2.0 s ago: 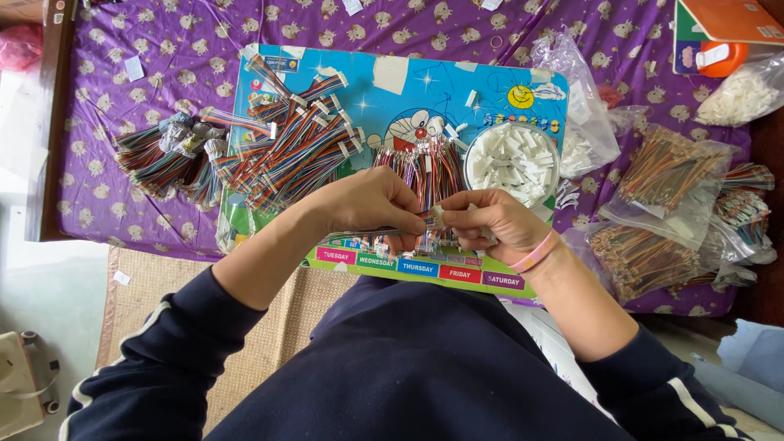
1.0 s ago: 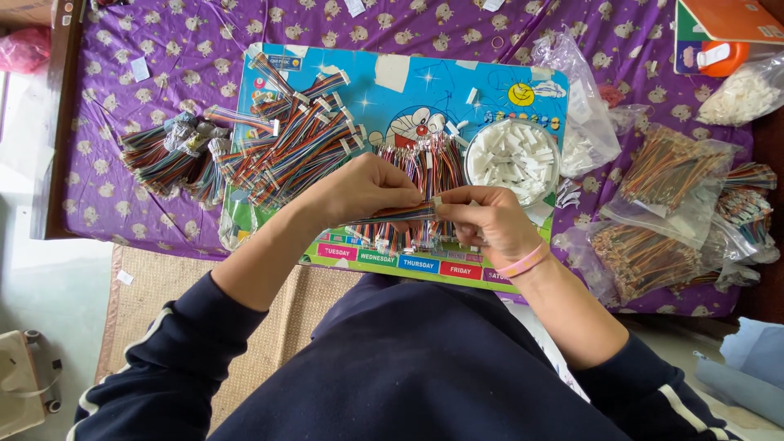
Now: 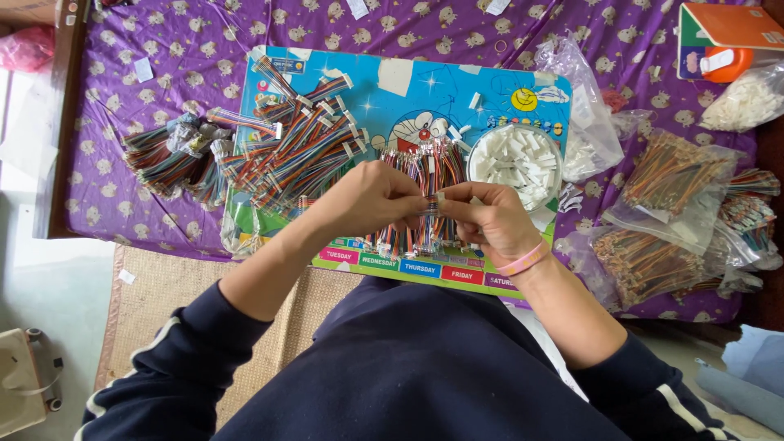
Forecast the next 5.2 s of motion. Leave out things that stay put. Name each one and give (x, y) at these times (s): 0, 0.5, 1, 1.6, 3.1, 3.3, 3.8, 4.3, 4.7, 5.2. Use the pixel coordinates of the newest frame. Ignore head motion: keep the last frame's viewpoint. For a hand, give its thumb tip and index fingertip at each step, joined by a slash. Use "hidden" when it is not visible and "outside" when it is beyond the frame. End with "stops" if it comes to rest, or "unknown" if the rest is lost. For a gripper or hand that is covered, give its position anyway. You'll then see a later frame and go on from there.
multicolored wire harness: (374, 213) (365, 202) (374, 213) (363, 195) (363, 199) (362, 200) (370, 183) (368, 186) (364, 182) (317, 158)
left hand: (425, 198)/(427, 213) (428, 201)/(428, 215) (423, 202)/(424, 209) (424, 203)/(415, 212) (423, 208)/(409, 213) (424, 204)/(410, 208) (423, 201)/(404, 201) (423, 205)/(408, 203) (425, 202)/(411, 201) (352, 145)/(346, 134)
right hand: (440, 210)/(439, 199) (433, 213)/(432, 205) (434, 217)/(433, 209) (432, 210)/(435, 201) (427, 210)/(428, 199) (427, 204)/(429, 196) (439, 193)/(438, 188) (434, 197)/(432, 190) (435, 198)/(431, 188) (472, 207)/(485, 231)

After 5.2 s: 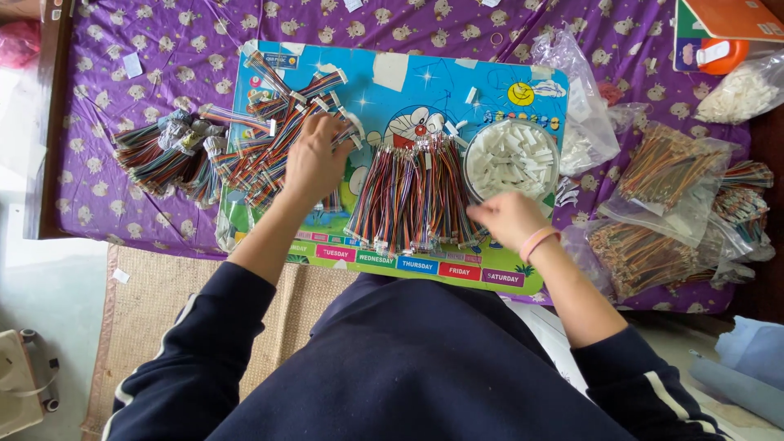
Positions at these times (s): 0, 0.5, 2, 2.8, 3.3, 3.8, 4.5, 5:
multicolored wire harness: hidden hidden (400, 157) (404, 228) (405, 233) (402, 228) (394, 222) (395, 211)
left hand: (348, 143)/(341, 132) (437, 206)/(426, 224) (380, 98)/(393, 99) (443, 184)/(431, 200) (454, 193)/(450, 205) (448, 191)/(445, 203) (443, 181)/(443, 191) (439, 175)/(443, 179)
right hand: (470, 204)/(483, 228) (468, 215)/(466, 227) (436, 219)/(437, 224) (444, 155)/(434, 156) (431, 159)/(430, 161) (446, 151)/(440, 167) (435, 154)/(432, 162) (438, 149)/(433, 160)

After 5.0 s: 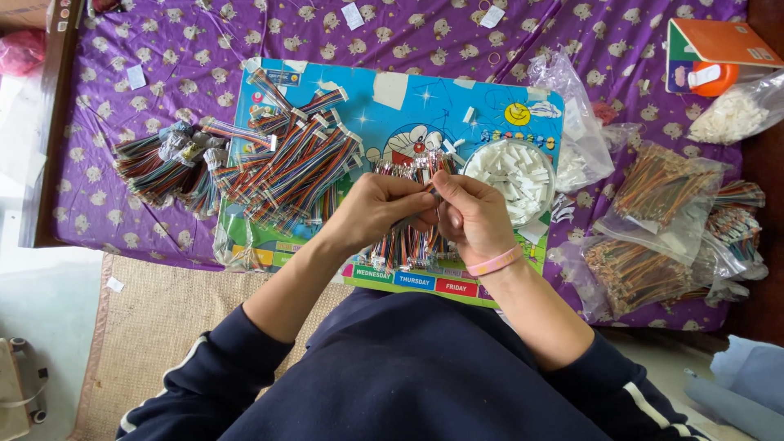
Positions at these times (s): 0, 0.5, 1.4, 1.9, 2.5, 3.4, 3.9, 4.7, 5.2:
multicolored wire harness: (394, 233) (395, 244) (376, 242) (366, 245) (365, 242) (368, 236) (368, 233) (371, 221) (375, 225)
left hand: (438, 198)/(442, 202) (437, 212)/(442, 216) (425, 228)/(431, 231) (417, 243)/(422, 249) (416, 241)/(421, 249) (420, 231)/(419, 237) (427, 228)/(431, 240) (413, 203)/(420, 208) (416, 205)/(424, 210)
right hand: (438, 173)/(432, 183) (445, 198)/(439, 184) (435, 218)/(426, 201) (439, 229)/(429, 219) (440, 228)/(428, 216) (434, 222)/(431, 217) (436, 221)/(431, 216) (435, 216)/(430, 210) (440, 217)/(437, 210)

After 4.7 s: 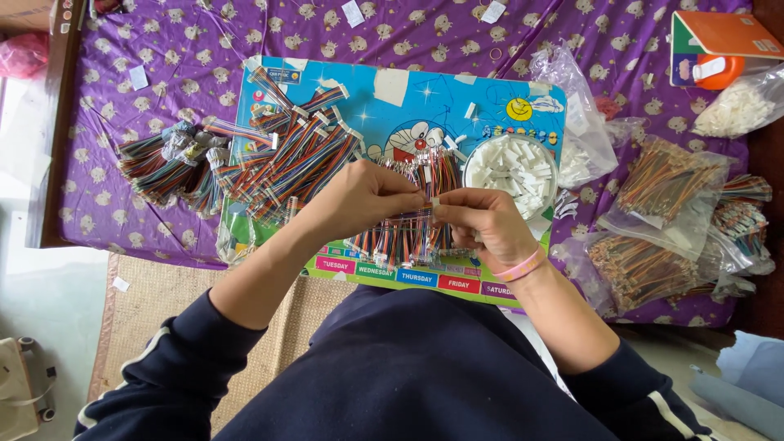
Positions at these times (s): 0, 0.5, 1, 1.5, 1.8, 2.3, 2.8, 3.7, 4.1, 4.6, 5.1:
left hand: (413, 197)/(420, 202) (416, 198)/(425, 204) (418, 197)/(426, 205) (417, 197)/(421, 204) (421, 199)/(427, 206) (424, 202)/(428, 211) (427, 203)/(422, 210) (426, 214)/(428, 226) (429, 207)/(429, 224) (428, 211)/(429, 222) (425, 212)/(415, 221)

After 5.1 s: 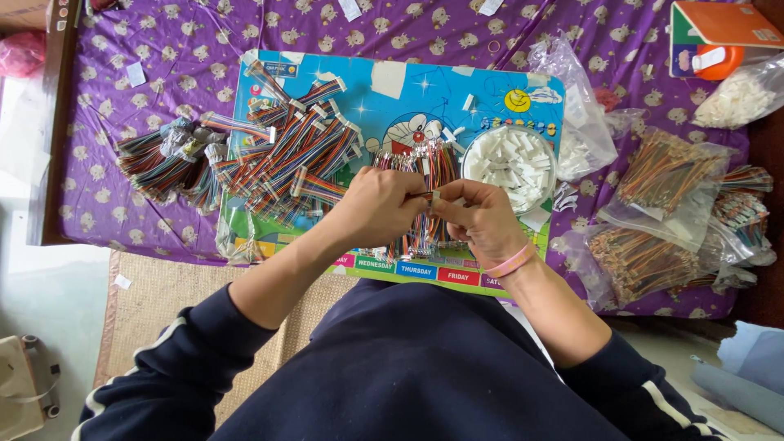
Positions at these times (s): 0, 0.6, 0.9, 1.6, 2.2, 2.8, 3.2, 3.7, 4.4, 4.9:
multicolored wire harness: (364, 195) (372, 198) (381, 202) (378, 204) (375, 203) (373, 194) (369, 188) (371, 189) (373, 181) (373, 178)
small white connector housing: (436, 197) (445, 191) (449, 189) (451, 193) (452, 194) (454, 194) (450, 194) (451, 194) (448, 190) (450, 184)
left hand: (423, 202)/(414, 212) (436, 204)/(426, 204) (436, 224)/(433, 213) (432, 211)/(425, 216) (427, 217)/(416, 227) (428, 216)/(417, 228) (422, 210)/(417, 222) (421, 212)/(416, 220) (435, 207)/(435, 201) (431, 198)/(427, 193)
right hand: (429, 205)/(432, 200) (446, 192)/(445, 190) (450, 187)/(448, 189) (453, 192)/(448, 192) (460, 196)/(454, 191) (461, 198)/(453, 196) (456, 199)/(449, 197) (455, 198)/(449, 195) (449, 194)/(444, 190) (455, 189)/(448, 185)

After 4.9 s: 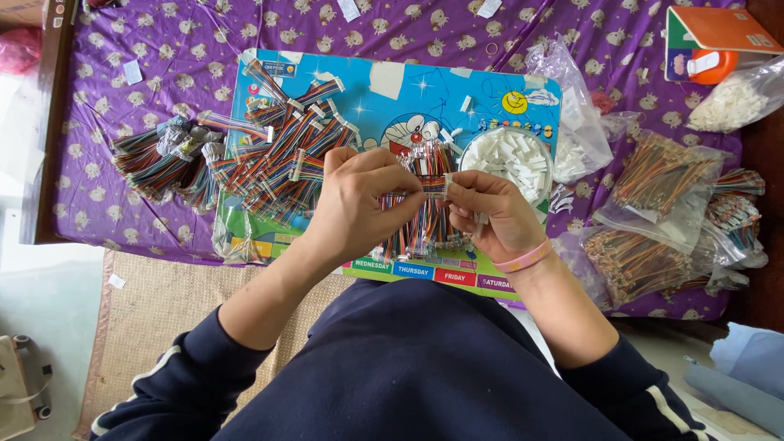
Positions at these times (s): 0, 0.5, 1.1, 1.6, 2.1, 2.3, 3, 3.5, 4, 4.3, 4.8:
multicolored wire harness: (370, 178) (371, 177) (366, 176) (380, 180) (369, 189) (365, 195) (362, 203) (312, 167) stops
multicolored wire harness: hidden hidden hidden hidden hidden hidden hidden hidden (385, 166) (388, 157) (402, 129)
left hand: (428, 197)/(424, 193) (426, 190)/(420, 191) (428, 189)/(423, 195) (362, 133)/(374, 132) (422, 188)/(422, 200) (425, 193)/(417, 210) (422, 190)/(416, 198) (361, 204)/(350, 201) (387, 187)/(384, 195) (394, 179)/(407, 191) (420, 188)/(419, 207)
right hand: (452, 189)/(445, 185) (449, 187)/(442, 183) (444, 187)/(438, 183) (453, 186)/(447, 180) (443, 192)/(434, 184) (440, 197)/(431, 190) (435, 187)/(428, 187) (462, 164)/(448, 163) (391, 215)/(381, 218) (404, 204)/(394, 217) (414, 207)/(413, 218)

